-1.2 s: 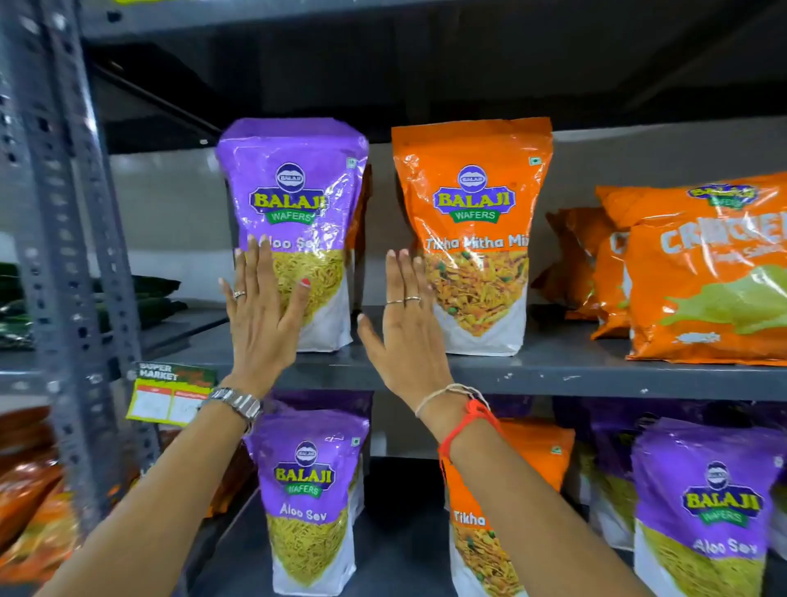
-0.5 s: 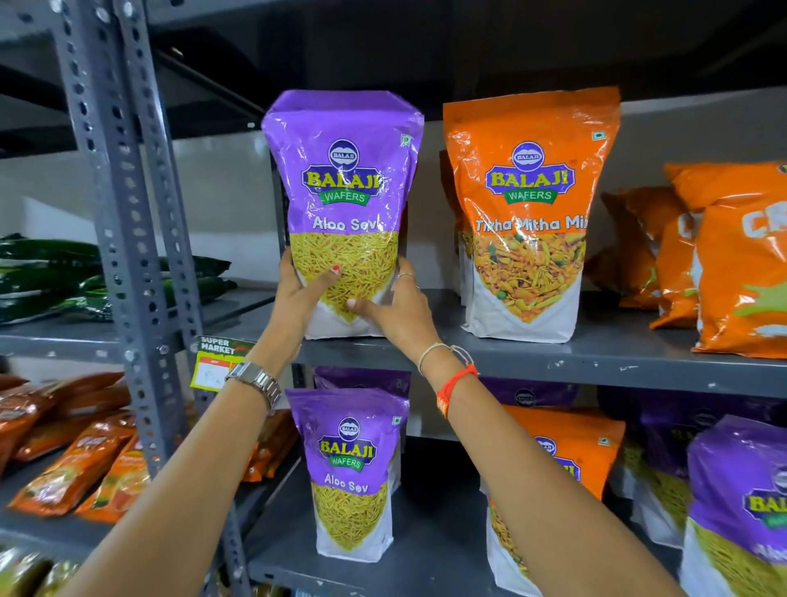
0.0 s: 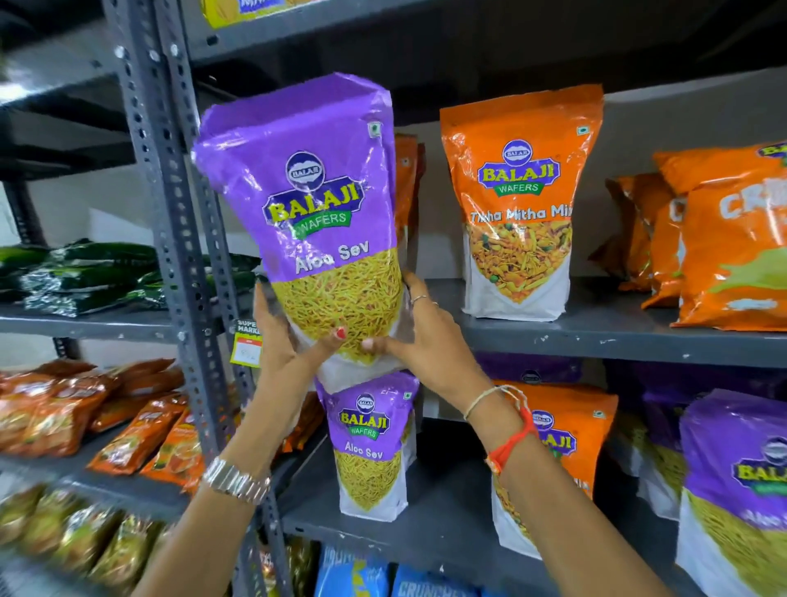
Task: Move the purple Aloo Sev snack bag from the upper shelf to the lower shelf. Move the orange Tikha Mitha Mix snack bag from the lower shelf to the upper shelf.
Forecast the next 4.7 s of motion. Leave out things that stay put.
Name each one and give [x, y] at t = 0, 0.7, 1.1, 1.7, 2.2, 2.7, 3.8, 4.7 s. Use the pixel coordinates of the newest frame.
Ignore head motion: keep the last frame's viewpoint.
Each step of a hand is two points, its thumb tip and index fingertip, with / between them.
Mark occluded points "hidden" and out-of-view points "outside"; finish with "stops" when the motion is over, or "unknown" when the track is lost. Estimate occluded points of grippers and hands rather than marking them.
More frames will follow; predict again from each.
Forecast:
purple Aloo Sev snack bag: [320, 234] [403, 459] [433, 451] stops
orange Tikha Mitha Mix snack bag: [550, 468] [550, 468] [550, 468] [550, 468] [540, 455] [543, 489] [354, 202] [345, 221]
left hand: [350, 330]/[275, 274] [437, 551]/[379, 496] [455, 524]/[404, 480] [463, 515]/[424, 493] [526, 506]/[499, 473] [522, 552]/[513, 513] [330, 249]/[325, 240] [330, 264]/[320, 254]
right hand: [358, 340]/[391, 269] [434, 556]/[452, 486] [452, 532]/[467, 474] [530, 523]/[550, 504] [539, 520]/[573, 502] [556, 569]/[584, 546] [362, 261]/[395, 274] [348, 269]/[377, 264]

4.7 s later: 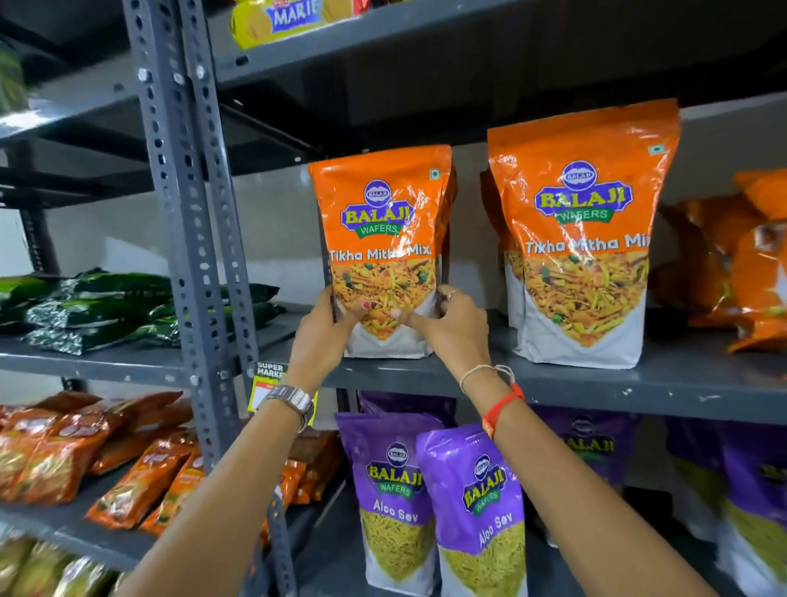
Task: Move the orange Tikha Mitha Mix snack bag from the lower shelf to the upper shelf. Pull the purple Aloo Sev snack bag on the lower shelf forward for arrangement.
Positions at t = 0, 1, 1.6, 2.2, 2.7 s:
purple Aloo Sev snack bag: [480, 517] [477, 504] [581, 511] [593, 517] [614, 522]
left hand: [364, 300]/[351, 288] [464, 576]/[439, 546] [533, 548]/[525, 521] [556, 562]/[544, 540] [582, 575]/[558, 543]
right hand: [387, 307]/[416, 299] [492, 572]/[510, 525] [575, 564]/[601, 549] outside/[633, 578] outside/[688, 587]

